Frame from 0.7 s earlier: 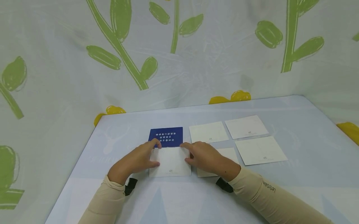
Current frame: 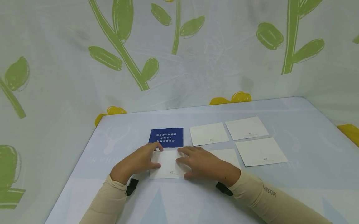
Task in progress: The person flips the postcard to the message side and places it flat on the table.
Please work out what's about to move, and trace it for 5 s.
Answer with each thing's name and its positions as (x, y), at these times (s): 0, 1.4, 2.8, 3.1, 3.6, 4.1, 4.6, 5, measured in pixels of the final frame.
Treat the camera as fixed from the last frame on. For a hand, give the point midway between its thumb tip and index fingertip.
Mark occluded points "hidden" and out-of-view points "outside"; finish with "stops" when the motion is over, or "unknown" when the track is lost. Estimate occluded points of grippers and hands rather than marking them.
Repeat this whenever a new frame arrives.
left hand: (160, 160) (161, 161) (163, 140) (163, 141) (163, 143) stops

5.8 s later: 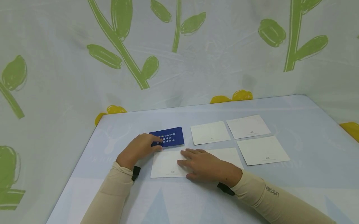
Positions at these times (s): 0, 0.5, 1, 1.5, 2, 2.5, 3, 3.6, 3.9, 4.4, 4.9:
left hand: (161, 146) (159, 146) (158, 141) (158, 140) (159, 141) (155, 139) (152, 137) (151, 130) stops

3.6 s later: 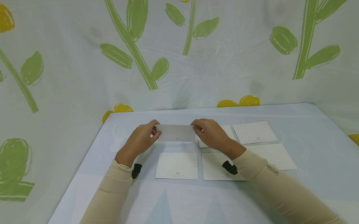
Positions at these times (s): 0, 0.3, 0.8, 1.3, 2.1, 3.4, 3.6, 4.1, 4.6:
right hand: (191, 129) (191, 128) (192, 127) (191, 137) (190, 136) (189, 144) (190, 146) (189, 151) (189, 153)

